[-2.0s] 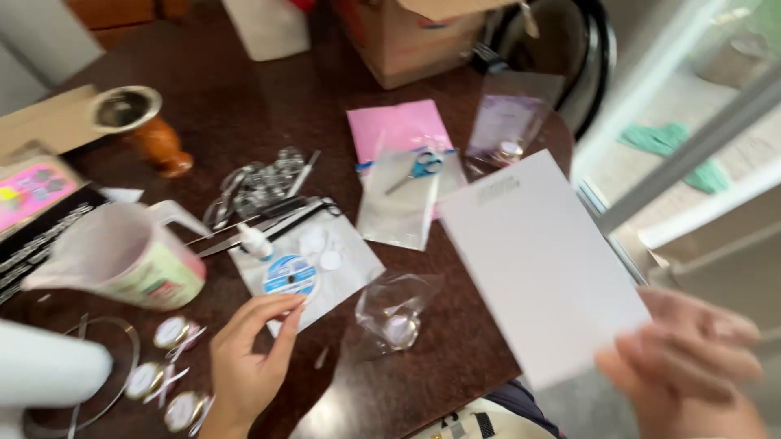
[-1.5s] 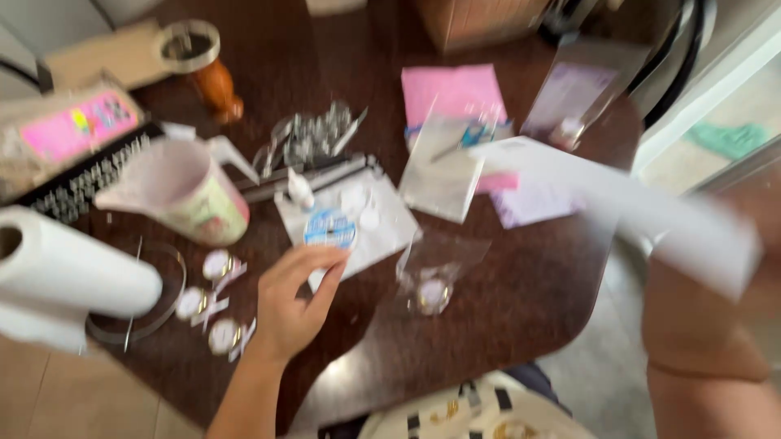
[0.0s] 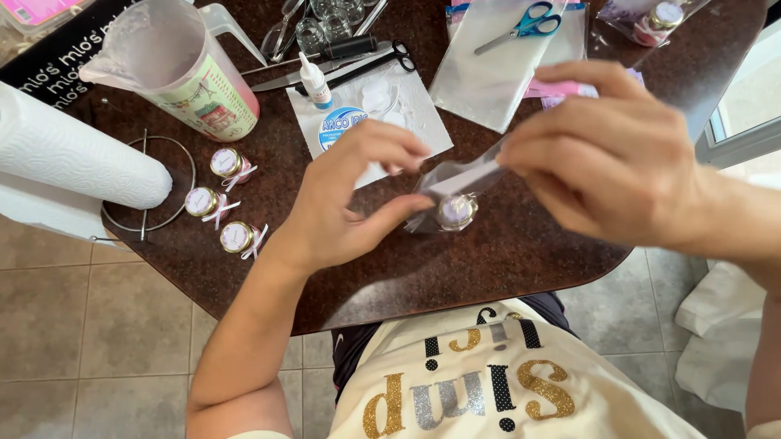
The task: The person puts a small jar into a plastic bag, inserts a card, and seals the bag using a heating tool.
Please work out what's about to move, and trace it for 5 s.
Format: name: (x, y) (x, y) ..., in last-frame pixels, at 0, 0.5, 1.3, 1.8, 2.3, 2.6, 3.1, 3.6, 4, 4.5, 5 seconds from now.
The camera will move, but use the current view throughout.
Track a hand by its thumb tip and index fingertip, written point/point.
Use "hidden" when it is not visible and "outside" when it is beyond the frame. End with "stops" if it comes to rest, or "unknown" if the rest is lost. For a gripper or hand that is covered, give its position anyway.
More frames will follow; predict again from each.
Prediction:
purple floral card: (470, 178) (469, 185) (487, 181) (440, 194) (426, 196) (415, 202) (420, 189) (421, 182) (408, 171) (421, 170) (406, 166)
clear plastic bag: (449, 193) (448, 195) (459, 201) (434, 205) (422, 201) (414, 201) (422, 187) (417, 181) (406, 171) (417, 179) (410, 167)
small gold-lidded jar: (456, 211) (456, 211) (456, 211) (456, 211) (456, 211) (456, 211) (456, 211) (436, 211) (432, 205) (434, 196) (428, 197)
left hand: (427, 196)/(423, 164) (442, 218)/(449, 140) (443, 201)/(451, 190) (423, 192)/(429, 185) (414, 186)/(412, 186) (390, 170)/(392, 168) (382, 187)/(376, 151) (424, 227)/(433, 179) (427, 233)/(425, 178) (432, 218)/(417, 174) (428, 211)/(421, 166)
right hand: (515, 155)/(513, 156) (514, 168)/(513, 171) (506, 171)/(491, 173) (463, 162)/(448, 176) (464, 172)/(470, 175) (455, 173)/(461, 175) (474, 161)/(464, 134) (440, 194)/(441, 182) (445, 212)/(444, 185) (439, 199)/(446, 181) (447, 184)/(449, 179)

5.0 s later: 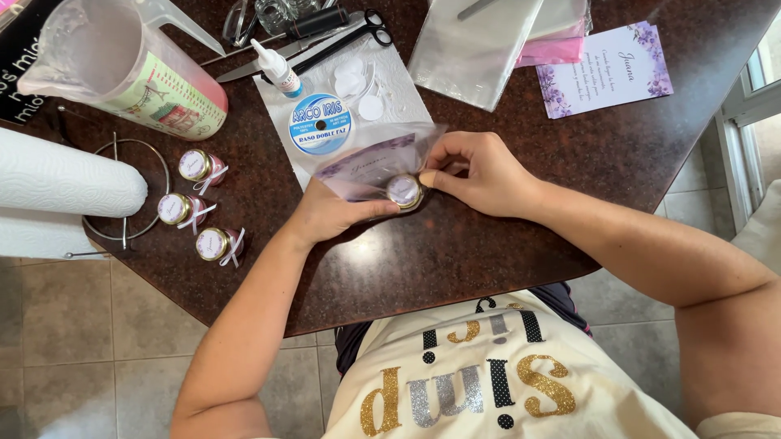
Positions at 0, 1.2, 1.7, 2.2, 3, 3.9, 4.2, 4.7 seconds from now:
purple floral card: (369, 166) (400, 193) (400, 209) (409, 205) (403, 214) (442, 169) (439, 177) (427, 183)
clear plastic bag: (376, 165) (393, 197) (394, 211) (400, 205) (400, 211) (439, 174) (438, 181) (425, 188)
small gold-lidded jar: (404, 191) (403, 217) (392, 214) (395, 213) (393, 221) (413, 217) stops
left hand: (405, 207)/(395, 157) (429, 264)/(384, 242) (392, 237)/(388, 240) (397, 235)/(394, 237) (406, 244)/(388, 251) (389, 162)/(387, 69) (430, 127)/(435, 105) (419, 149)/(414, 98)
right hand: (426, 175)/(429, 168) (439, 204)/(427, 172) (401, 197)/(404, 178) (431, 184)/(433, 195) (433, 184)/(417, 193) (523, 174)/(505, 110) (471, 200)/(492, 161) (477, 147)/(482, 144)

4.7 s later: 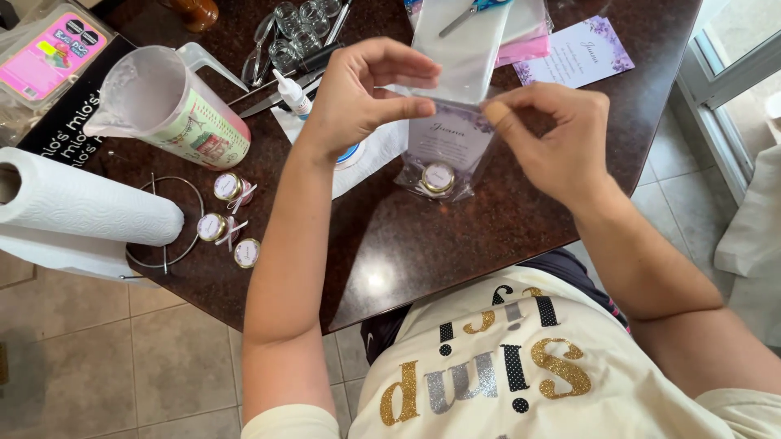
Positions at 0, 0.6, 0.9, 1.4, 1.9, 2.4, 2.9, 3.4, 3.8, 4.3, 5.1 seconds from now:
purple floral card: (449, 137) (466, 116) (467, 110) (470, 116) (476, 109) (483, 110) (493, 120) outside outside outside outside
clear plastic bag: (448, 140) (466, 118) (466, 119) (470, 121) (475, 115) (483, 119) (490, 130) outside outside outside outside
small gold-lidded jar: (437, 179) (462, 149) (463, 146) (467, 144) (466, 139) (472, 156) (488, 163) (606, 12) (603, 2) outside (596, 10)
stack of purple floral cards: (574, 56) (574, 56) (574, 56) (574, 56) (569, 51) (525, 155) stops
left hand: (437, 114)/(426, 75) (428, 80)/(405, 67) (445, 120)/(457, 93) (444, 106)/(453, 82) (450, 93)/(454, 98) (440, 90)/(440, 95) (457, 92)/(456, 86) (442, 83)/(446, 68) (437, 85)/(439, 66) (499, 115)/(504, 83) (581, 33)/outside
right hand: (485, 106)/(488, 104) (511, 49)/(554, 43) (503, 117)/(499, 94) (500, 107)/(496, 80) (562, 41)/(559, 33) (516, 152)/(537, 101) (526, 74)/(525, 60) outside outside (672, 41)/(699, 14) (595, 42)/(624, 0)

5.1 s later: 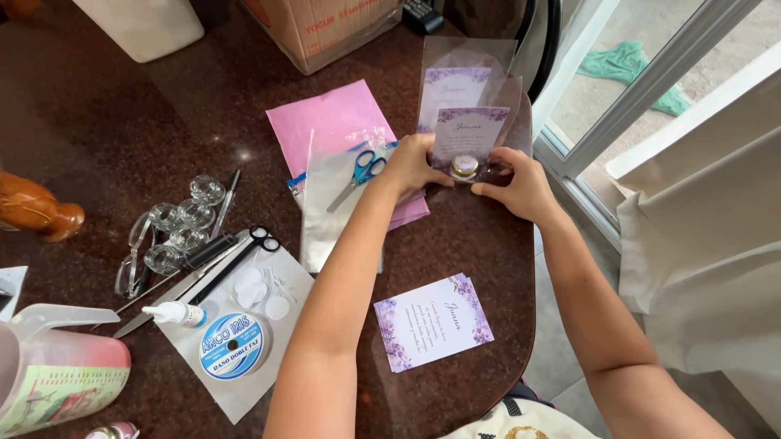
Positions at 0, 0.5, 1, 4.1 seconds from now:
left hand: (457, 187)/(448, 156) (435, 174)/(438, 155) (407, 171)/(413, 118) unknown
right hand: (471, 190)/(483, 155) (464, 190)/(484, 157) (507, 185)/(530, 128) (371, 159)/(365, 146)

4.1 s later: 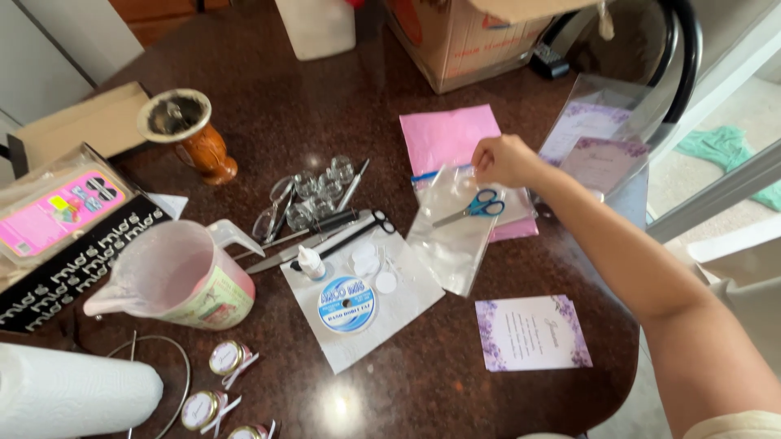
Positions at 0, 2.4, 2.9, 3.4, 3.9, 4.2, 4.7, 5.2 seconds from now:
clear plastic bag: hidden (449, 175) (427, 347) (450, 359) (452, 347) (450, 343) (433, 345) (438, 358)
blue-handled scissors: (472, 210) (472, 210) (472, 210) (472, 210) (472, 210) (472, 210) (485, 208) (500, 302)
right hand: (481, 179)/(476, 166) (466, 182)/(455, 129) (442, 303)/(434, 221) (458, 328)/(459, 330) (490, 320)/(460, 240) (486, 217)/(486, 187) (508, 214)/(512, 184) (555, 306)/(523, 275)

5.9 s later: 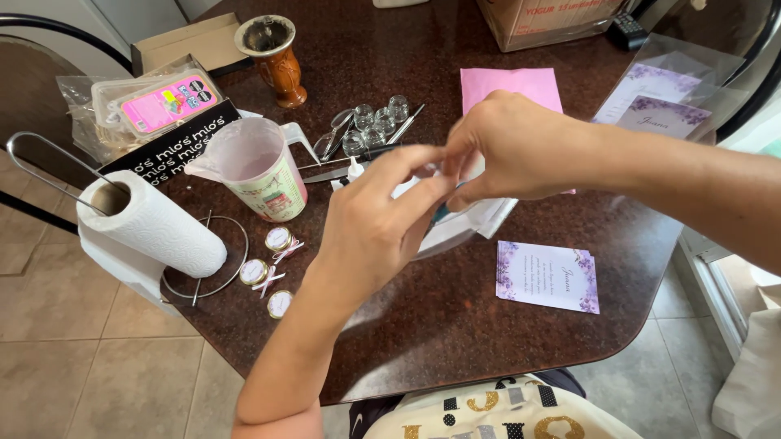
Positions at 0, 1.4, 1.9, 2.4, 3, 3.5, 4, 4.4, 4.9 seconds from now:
clear plastic bag: (445, 226) (447, 246) (431, 254) (277, 363) (299, 436) (396, 290) (452, 272) (449, 271) (455, 280)
blue-handled scissors: (442, 210) (472, 225) (498, 125) (495, 165) stops
small gold-lidded jar: (281, 241) (281, 241) (281, 241) (281, 241) (285, 241) (374, 179) (456, 218) (453, 215) (465, 224)
left hand: (442, 186)/(453, 173) (455, 232)/(474, 190) (403, 259)/(394, 265) outside/(237, 421) outside (371, 270)/(362, 271) (425, 258)/(417, 255) (430, 262)/(415, 261) (454, 258)/(445, 262)
right hand: (455, 207)/(452, 184) (487, 214)/(500, 198) (545, 106)/(537, 85) (431, 151)/(428, 131) (292, 258)/(286, 228) (387, 175)/(393, 180) (461, 212)/(480, 217) (459, 209)/(458, 215) (462, 230)/(483, 222)

